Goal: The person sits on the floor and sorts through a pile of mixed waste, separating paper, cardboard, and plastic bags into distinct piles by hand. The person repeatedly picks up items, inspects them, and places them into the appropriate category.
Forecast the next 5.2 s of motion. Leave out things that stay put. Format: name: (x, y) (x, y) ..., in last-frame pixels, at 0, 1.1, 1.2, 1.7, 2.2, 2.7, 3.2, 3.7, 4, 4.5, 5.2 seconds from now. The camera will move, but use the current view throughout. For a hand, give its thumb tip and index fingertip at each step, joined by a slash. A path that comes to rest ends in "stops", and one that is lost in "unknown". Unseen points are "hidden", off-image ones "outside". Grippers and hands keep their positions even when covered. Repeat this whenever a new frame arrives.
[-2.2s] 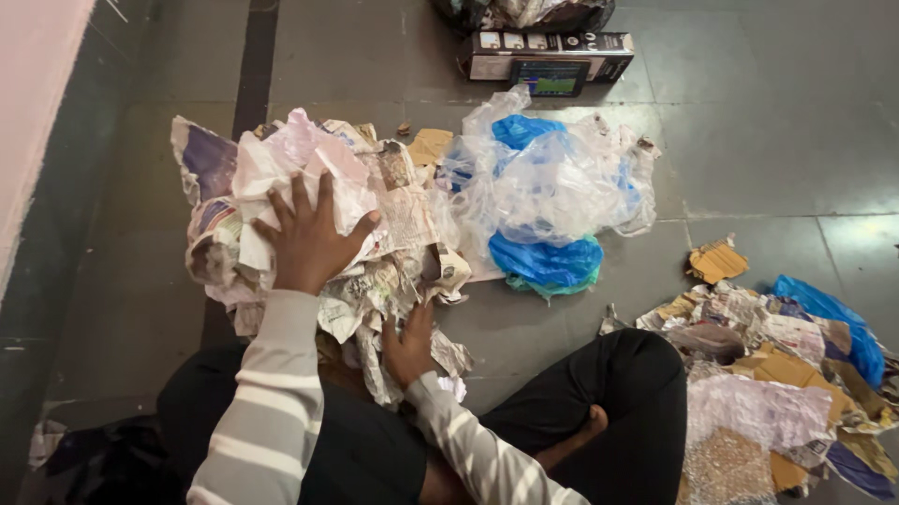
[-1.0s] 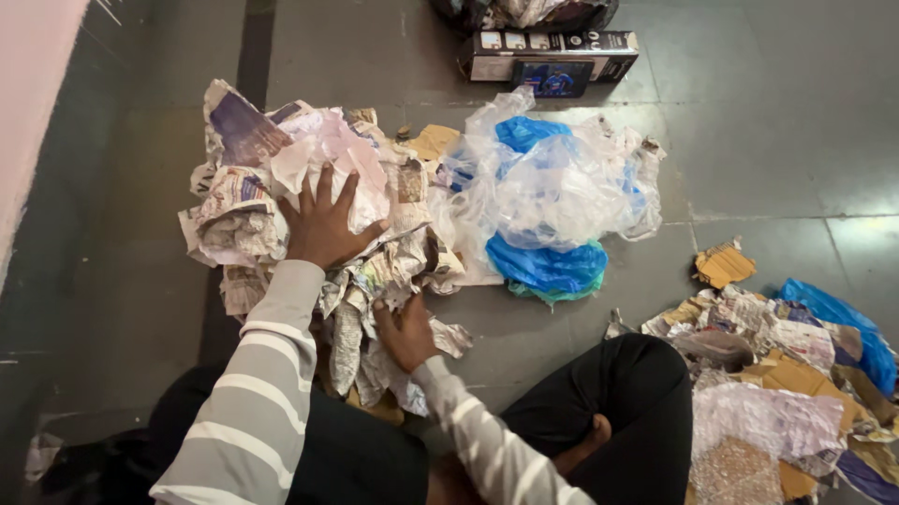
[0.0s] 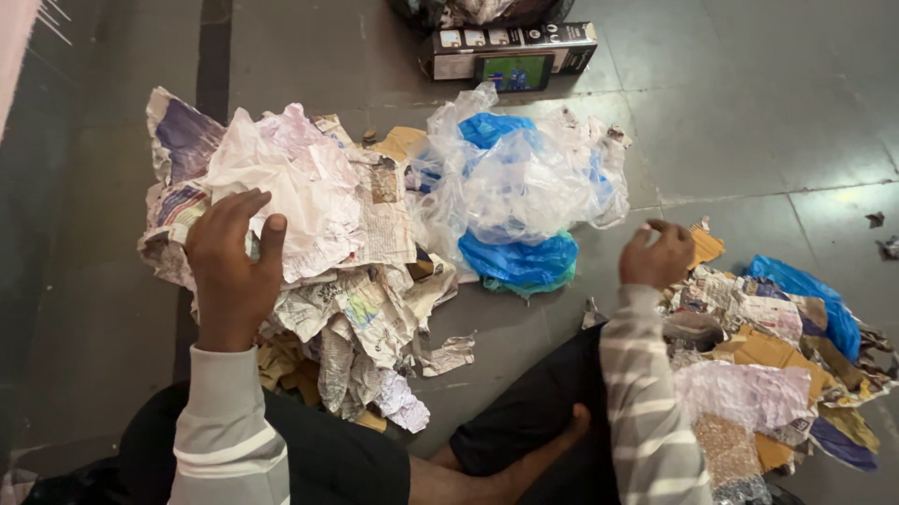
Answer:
small torn cardboard scrap: (705, 245) (535, 244) (443, 275) (287, 233) (269, 240) (259, 241) stops
clear bubble wrap piece: (723, 456) (723, 456) (723, 456) (723, 456) (723, 456) (690, 418) (753, 328) (584, 292) (543, 266) (468, 204) (468, 204)
large crumpled pale pink sheet: (742, 393) (742, 393) (742, 393) (742, 393) (742, 393) (764, 377) (687, 354) (723, 317) (698, 324) (698, 324) (717, 305)
left hand: (282, 216)/(268, 200) (424, 303)/(408, 251) (444, 319)/(429, 267) (312, 239)/(264, 205) (245, 225)/(187, 205) (236, 227)/(220, 217) (246, 229)/(233, 218) (319, 238)/(312, 226) (351, 247)/(346, 237) (338, 240)/(331, 231) (341, 242)/(336, 235)
right hand: (643, 229)/(648, 222) (500, 311)/(536, 273) (454, 341)/(469, 301) (610, 281)/(636, 263) (672, 401)/(701, 336) (717, 374)/(709, 352) (757, 316)/(752, 292) (684, 249)/(676, 255) (609, 239)/(604, 248) (540, 199)/(566, 182) (645, 289)/(670, 280)

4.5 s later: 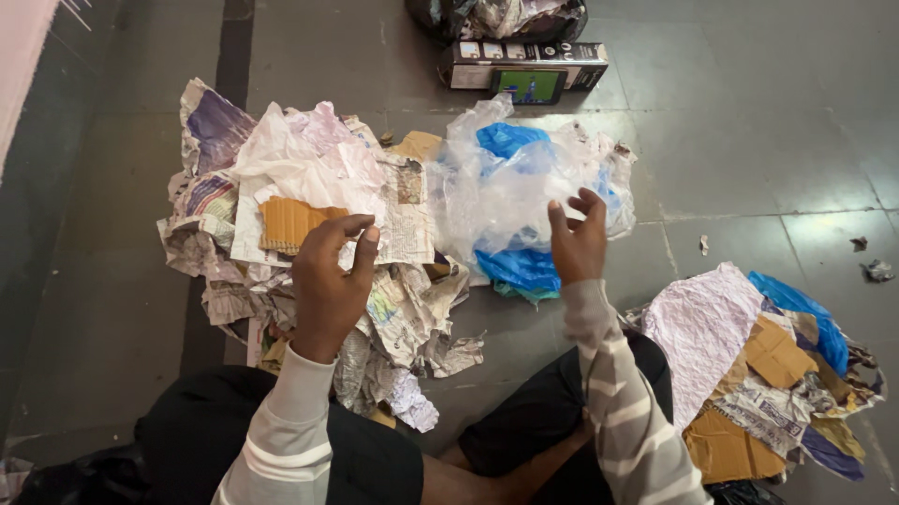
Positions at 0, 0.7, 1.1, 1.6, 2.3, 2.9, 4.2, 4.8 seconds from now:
large crumpled pale pink sheet: (701, 330) (712, 317) (697, 317) (518, 296) (313, 211) (327, 199) (361, 227) (361, 227)
long newspaper strip: (606, 320) (606, 320) (606, 320) (606, 320) (593, 310) (556, 318) (471, 315) (447, 414)
left hand: (374, 231)/(366, 223) (377, 234)/(371, 226) (390, 242)/(386, 233) (491, 321)/(493, 302) (237, 195)/(212, 162) (299, 211)/(274, 174) (449, 291)/(453, 273) (484, 361)/(486, 334)
right hand: (555, 206)/(579, 192) (643, 300)/(665, 292) (644, 282)/(699, 270) (453, 387)/(454, 369) (583, 319)/(598, 291) (547, 325)/(555, 311) (475, 360)/(493, 314) (412, 420)/(412, 396)

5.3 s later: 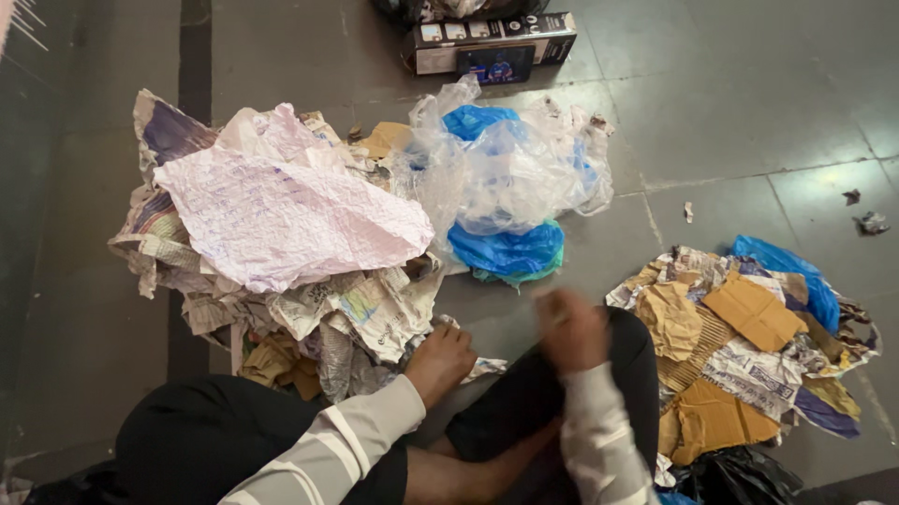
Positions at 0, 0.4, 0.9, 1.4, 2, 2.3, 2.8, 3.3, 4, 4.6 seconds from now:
heap of mixed paper, cardboard and plastic scraps: (735, 338) (735, 338) (735, 326) (706, 274) (697, 280) stops
crumpled brown paper piece: (669, 318) (669, 318) (669, 318) (669, 318) (623, 260) (573, 241) (451, 285) (240, 213) (241, 221) (239, 258)
flat rectangular cardboard piece: (753, 311) (753, 311) (753, 311) (753, 311) (753, 311) (753, 311) (753, 311) (690, 250) (714, 242) (424, 273)
large newspaper sheet with headline: (751, 373) (751, 373) (736, 355) (704, 300) stops
left hand: (461, 360)/(461, 356) (442, 369)/(442, 366) (472, 348)/(471, 330) (473, 343)/(472, 327) (480, 336)/(478, 324) (487, 324)/(484, 297) (451, 294)/(448, 249) (238, 218)/(207, 189) (321, 239)/(296, 214) (414, 285)/(407, 244)
right hand: (540, 301)/(550, 303) (641, 271)/(671, 266) (690, 348)/(776, 357) (656, 303)/(728, 289) (597, 277)/(629, 266) (601, 273)/(607, 263) (550, 290)/(565, 268) (617, 236)/(635, 225) (640, 229)/(718, 237) (454, 321)/(456, 320)

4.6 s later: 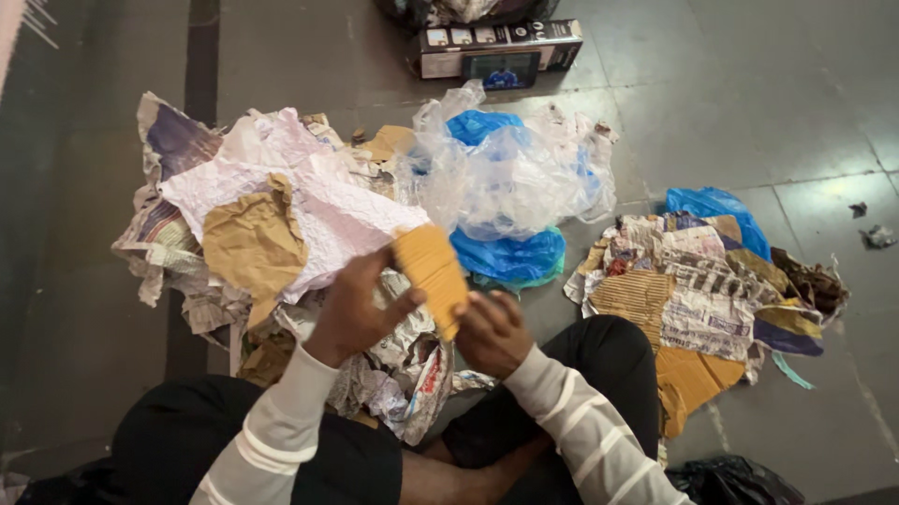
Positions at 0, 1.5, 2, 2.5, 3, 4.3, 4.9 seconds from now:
flat rectangular cardboard piece: (431, 278) (287, 211) (286, 210) (286, 210) (286, 210) hidden hidden
large newspaper sheet with headline: (705, 295) (708, 290) (687, 269) (539, 305) (495, 263) (246, 200) (274, 190)
triangular corrugated cardboard piece: (631, 302) hidden hidden hidden (489, 344) (470, 351) (489, 323)
left hand: (421, 289)/(414, 247) (282, 217)/(255, 196) (357, 238)/(352, 223) (493, 359)/(486, 299) (408, 284)/(417, 278) (318, 253)/(299, 235) (361, 252)/(356, 240)
right hand: (458, 326)/(460, 324) (659, 252)/(676, 239) (670, 266)/(680, 257) (470, 369)/(471, 366) (454, 358)/(457, 338) (474, 358)/(490, 313) (513, 303)/(504, 304)

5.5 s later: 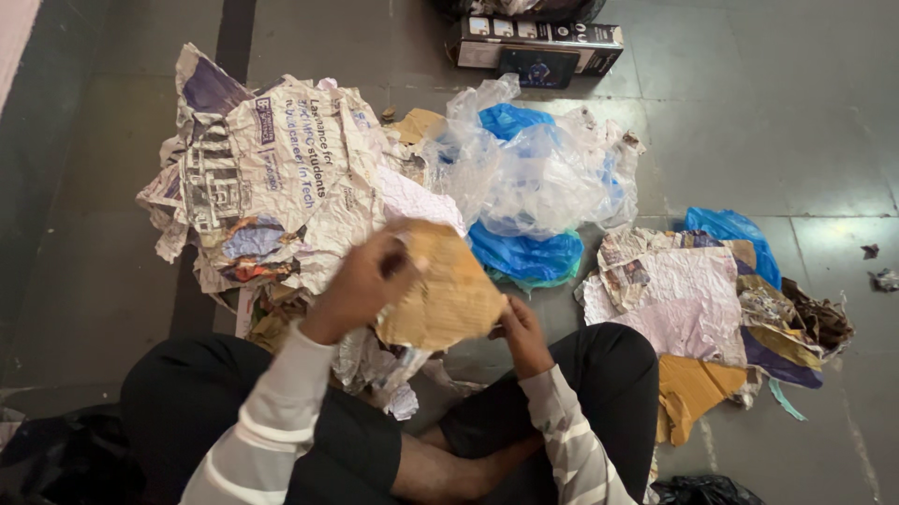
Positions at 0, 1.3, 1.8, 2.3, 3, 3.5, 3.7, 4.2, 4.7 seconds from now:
triangular corrugated cardboard piece: (438, 288) (254, 184) (258, 151) stops
small torn newspaper scrap: (628, 264) (628, 264) (629, 256) (608, 247) (458, 271) (259, 183) (238, 189) (250, 195) (250, 195)
left hand: (422, 267)/(419, 226) (233, 192)/(155, 176) (263, 196)/(186, 169) (304, 199)/(263, 170) (459, 291)/(459, 269) (264, 186)/(226, 163) (264, 194)/(162, 177) (292, 198)/(212, 170) (308, 201)/(247, 165)
right hand: (500, 299)/(484, 305) (563, 367)/(612, 368) (579, 277)/(597, 262) (592, 257)/(617, 254) (446, 357)/(438, 329) (616, 253)/(628, 246) (606, 275)/(634, 264) (574, 301)/(579, 274) (594, 277)/(611, 272)

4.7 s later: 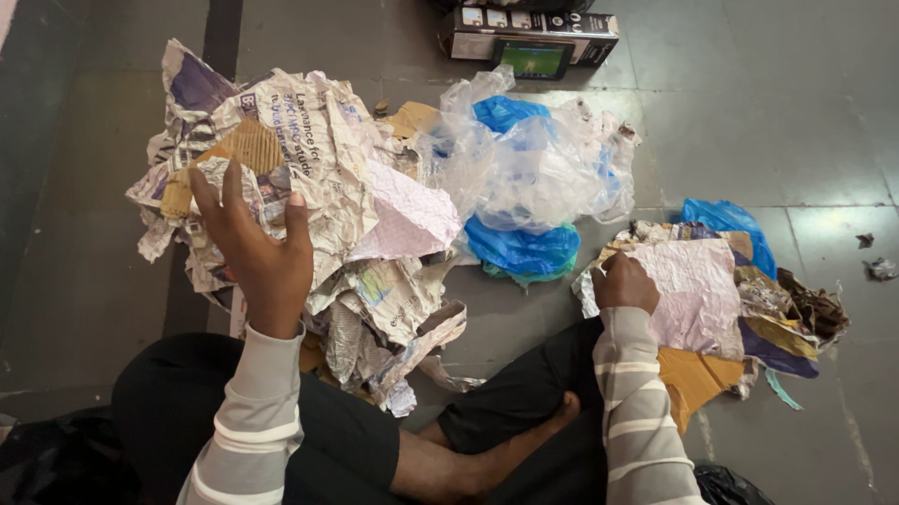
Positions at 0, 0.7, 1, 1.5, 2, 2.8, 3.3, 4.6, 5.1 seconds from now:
pale printed sheet with orange marks: (684, 288) (687, 284) (710, 270) (542, 300) (496, 268) (247, 173) (262, 184) stops
wrinkled brown paper scrap: hidden (609, 267) (609, 267) (609, 267) (609, 267) (609, 267) (607, 269) (494, 270) (483, 262)
left hand: (297, 199)/(233, 164) (304, 203)/(254, 170) (319, 204)/(285, 176) (488, 327)/(474, 266) (442, 274)/(452, 256) (182, 204)/(168, 187) (227, 205)/(161, 190) (489, 316)/(487, 288) (437, 257)/(433, 245)
right hand: (591, 270)/(608, 265) (598, 262)/(625, 250) (644, 249)/(662, 234) (487, 325)/(481, 308) (450, 357)/(440, 339) (615, 268)/(619, 249) (584, 286)/(592, 255) (478, 351)/(473, 343) (454, 358)/(442, 340)

